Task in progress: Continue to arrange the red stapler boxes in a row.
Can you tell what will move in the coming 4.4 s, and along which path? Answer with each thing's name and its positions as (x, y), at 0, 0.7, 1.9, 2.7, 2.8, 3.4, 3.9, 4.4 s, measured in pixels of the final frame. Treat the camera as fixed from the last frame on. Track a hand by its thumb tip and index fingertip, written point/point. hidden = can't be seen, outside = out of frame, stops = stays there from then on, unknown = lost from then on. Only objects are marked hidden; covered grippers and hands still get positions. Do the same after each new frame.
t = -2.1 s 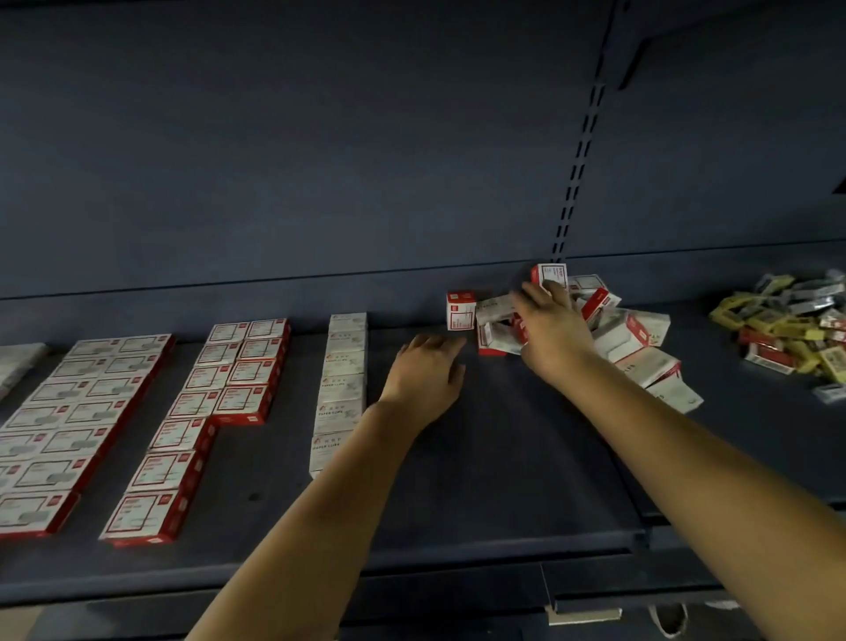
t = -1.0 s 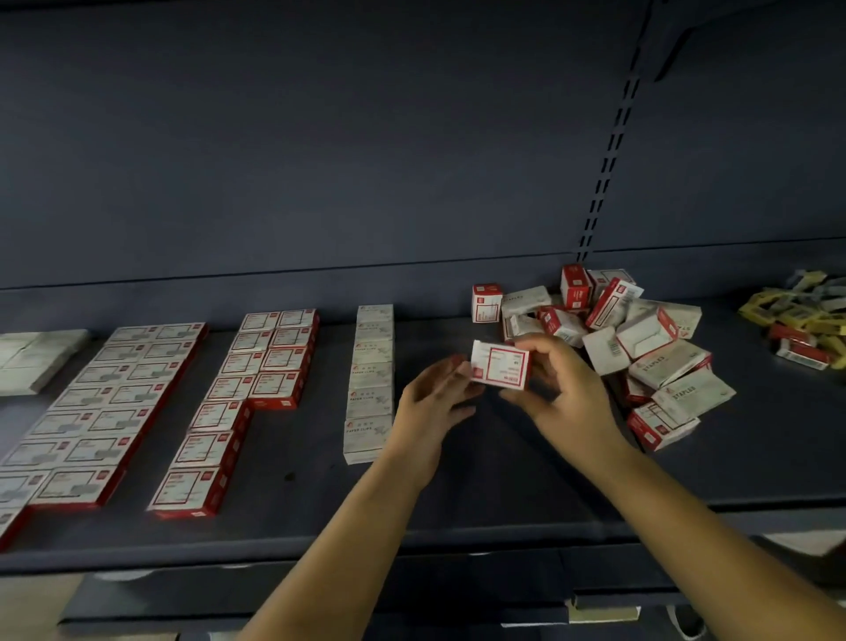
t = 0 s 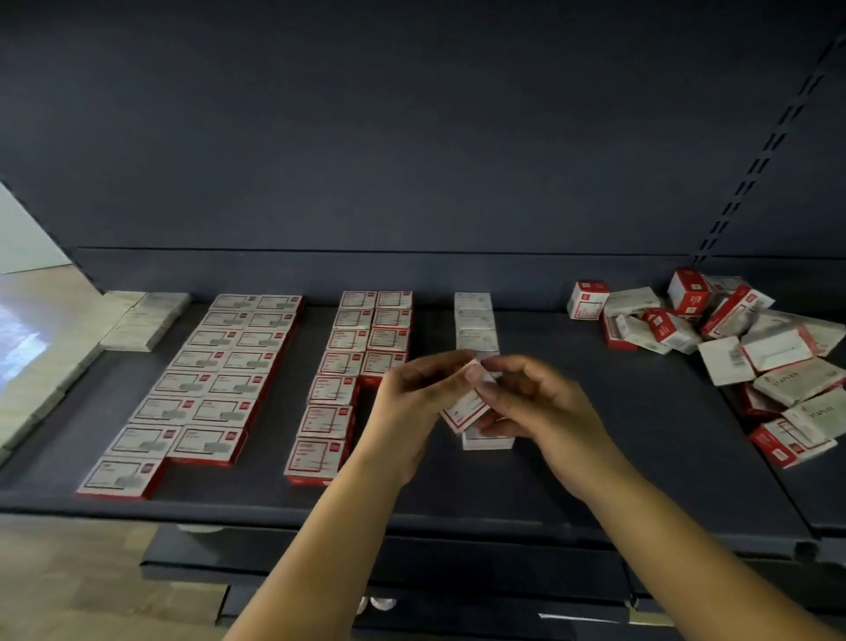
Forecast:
small red and white box: (468, 400) (374, 395) stops
small red and white box: (588, 300) (588, 300) (588, 300) (588, 300) (588, 300) (587, 301) (575, 308) (593, 335)
left hand: (476, 373)/(483, 355) (324, 373)/(333, 359) (336, 395)/(346, 388) (510, 422)/(508, 398) (538, 420)/(532, 397) (563, 327)/(555, 310) (562, 332)/(558, 322) (570, 342)/(559, 329)
right hand: (483, 387)/(472, 363) (370, 425)/(362, 367) (387, 409)/(387, 379) (535, 421)/(534, 384) (563, 423)/(561, 387) (607, 307)/(591, 284) (591, 307)/(585, 288) (611, 329)/(606, 322)

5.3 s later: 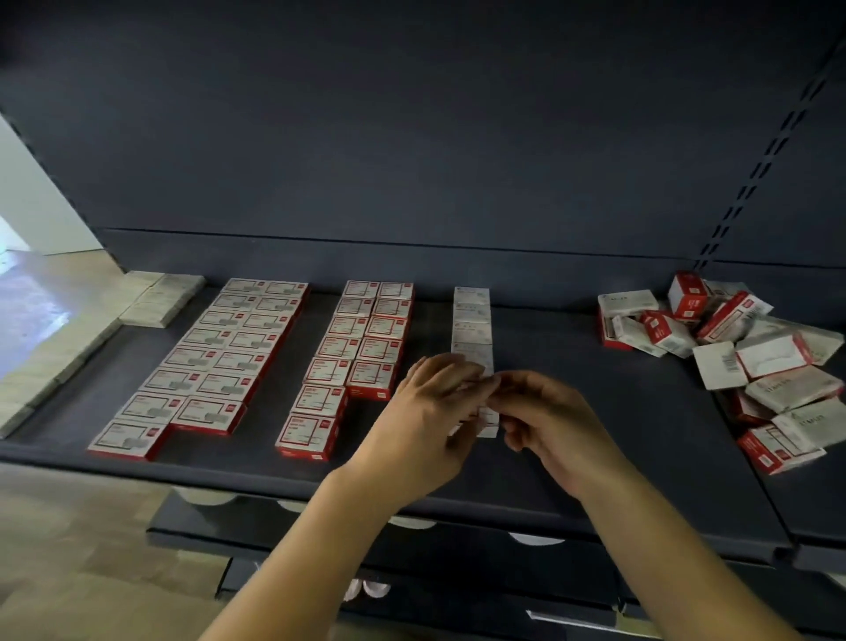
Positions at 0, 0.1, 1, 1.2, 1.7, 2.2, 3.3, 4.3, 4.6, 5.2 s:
small red and white box: (478, 403) (464, 402) (375, 413) (375, 410) (362, 404) stops
small red and white box: (773, 353) (773, 353) (773, 353) (773, 353) (773, 353) (773, 353) (765, 358) (590, 358) (578, 358) (588, 362)
left hand: (481, 416)/(494, 375) (460, 420)/(471, 374) (365, 425)/(371, 417) (364, 421)/(370, 414) (450, 442)/(459, 408) (587, 411)/(581, 390) (638, 410)/(640, 382) (609, 370)/(582, 368) (583, 378)/(577, 351) (577, 378)/(574, 352)
right hand: (485, 398)/(477, 388) (465, 394)/(458, 386) (397, 393)/(398, 361) (402, 398)/(402, 366) (466, 417)/(472, 375) (693, 403)/(689, 370) (760, 358)/(786, 333) (618, 389)/(607, 354) (588, 363)/(578, 352) (629, 354)/(591, 358)

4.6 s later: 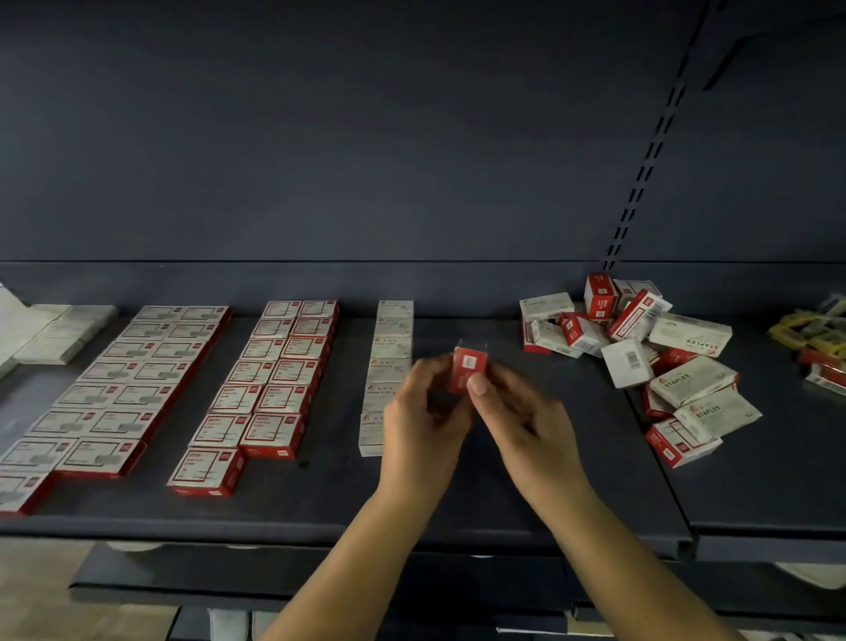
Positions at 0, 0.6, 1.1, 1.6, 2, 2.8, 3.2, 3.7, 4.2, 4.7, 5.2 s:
small red and white box: (467, 369) (477, 372) (473, 390) (365, 417) (265, 452) (269, 465) (257, 467) stops
small red and white box: (582, 332) (582, 332) (582, 332) (582, 332) (582, 332) (582, 332) (582, 332) (582, 332) (574, 332) (543, 367) (484, 382)
left hand: (476, 388)/(468, 361) (464, 389)/(463, 362) (469, 418)/(448, 347) (359, 443)/(353, 377) (221, 463)/(226, 405) (204, 494)/(207, 449) (340, 459)/(344, 411) (504, 398)/(499, 371) (521, 370)/(521, 343) (521, 359)/(524, 353) (472, 366)/(482, 347)
right hand: (463, 374)/(459, 363) (506, 362)/(473, 368) (502, 381)/(463, 381) (368, 434)/(353, 384) (260, 478)/(262, 428) (261, 492)/(262, 457) (367, 461)/(363, 444) (569, 373)/(555, 346) (578, 340)/(562, 312) (555, 400)/(564, 347) (513, 385)/(510, 364)

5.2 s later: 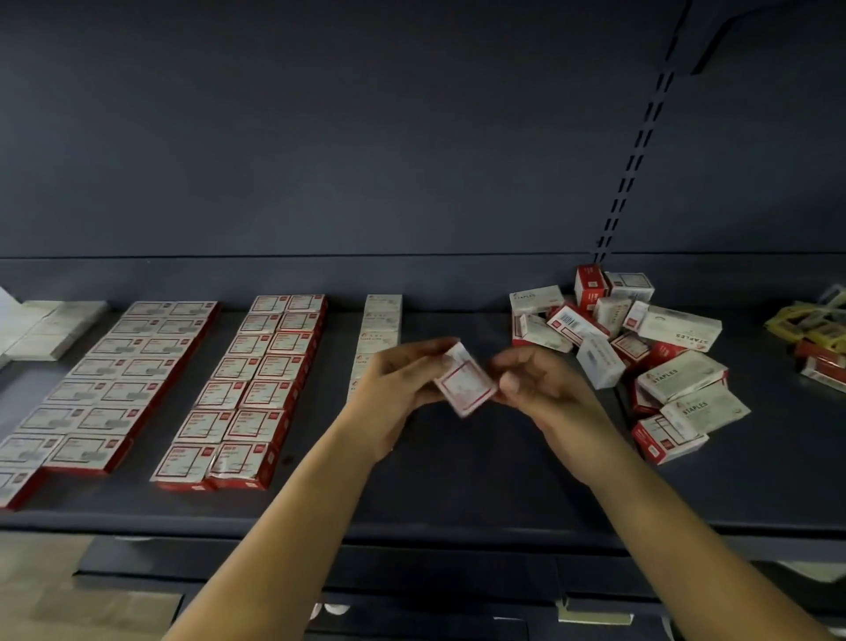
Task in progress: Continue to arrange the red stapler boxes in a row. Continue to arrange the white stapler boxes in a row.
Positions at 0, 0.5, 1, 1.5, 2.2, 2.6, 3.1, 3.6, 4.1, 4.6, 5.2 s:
small red and white box: (463, 379) (382, 361) (277, 341) (252, 311) (265, 297) stops
white paper clip box: (600, 361) (600, 361) (600, 361) (600, 361) (600, 361) (600, 361) (600, 361) (590, 358) (584, 362) (508, 362) (485, 371)
left hand: (450, 363)/(462, 343) (355, 359)/(362, 335) (263, 355)/(272, 316) (253, 320)/(260, 288) (261, 294)/(269, 285) (261, 297)/(271, 286) (363, 316)/(371, 291) (498, 371)/(506, 354) (518, 404)/(530, 390) (488, 378)/(489, 353) (466, 391)/(463, 348)
right hand: (488, 384)/(488, 361) (399, 361)/(395, 361) (272, 349)/(292, 330) (262, 334)/(277, 309) (267, 350)/(273, 324) (269, 357)/(277, 330) (386, 366)/(388, 341) (599, 358)/(607, 345) (599, 360)/(596, 347) (521, 353)/(517, 327) (507, 360)/(485, 363)

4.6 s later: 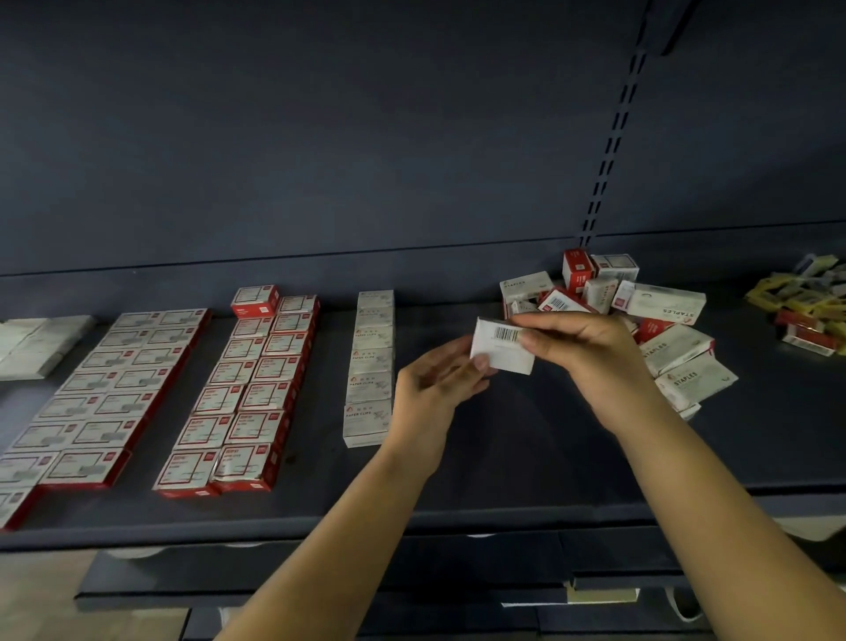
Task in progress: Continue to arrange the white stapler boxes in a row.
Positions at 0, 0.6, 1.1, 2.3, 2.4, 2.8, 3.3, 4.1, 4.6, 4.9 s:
white paper clip box: (504, 346) (481, 357) (473, 366) (416, 391) (409, 405) (378, 467) (371, 454) (364, 454) stops
white staples box: (674, 349) (674, 349) (674, 349) (674, 349) (674, 349) (674, 349) (674, 349) (674, 349) (674, 349) (651, 360)
left hand: (486, 361)/(485, 338) (465, 375)/(460, 334) (453, 373)/(455, 357) (398, 403)/(399, 367) (389, 415)/(395, 383) (350, 489)/(338, 435) (357, 477)/(347, 442) (350, 460)/(351, 419) (482, 421)/(480, 384) (564, 389)/(566, 355)
right hand: (516, 334)/(511, 309) (504, 341)/(482, 346) (484, 390)/(483, 337) (425, 422)/(422, 353) (417, 436)/(414, 374) (383, 486)/(379, 426) (378, 471)/(377, 421) (367, 469)/(374, 404) (512, 427)/(509, 395) (631, 373)/(651, 334)

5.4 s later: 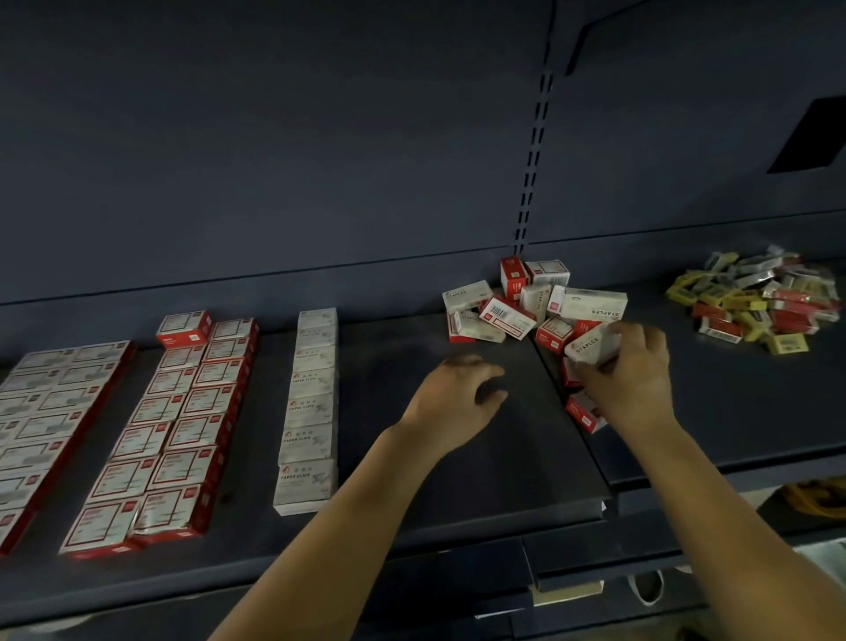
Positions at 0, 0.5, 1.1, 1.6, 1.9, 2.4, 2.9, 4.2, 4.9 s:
white staples box: (594, 345) (489, 359) (411, 372) (214, 423) (55, 451) outside outside outside outside
left hand: (505, 385)/(504, 359) (472, 378)/(474, 371) (396, 394)/(401, 386) (203, 433)/(211, 425) (33, 461)/(39, 427) outside outside outside outside
right hand: (578, 362)/(610, 322) (466, 391)/(503, 343) (390, 406)/(437, 343) (246, 442)/(260, 366) (118, 475)/(133, 410) outside outside outside outside

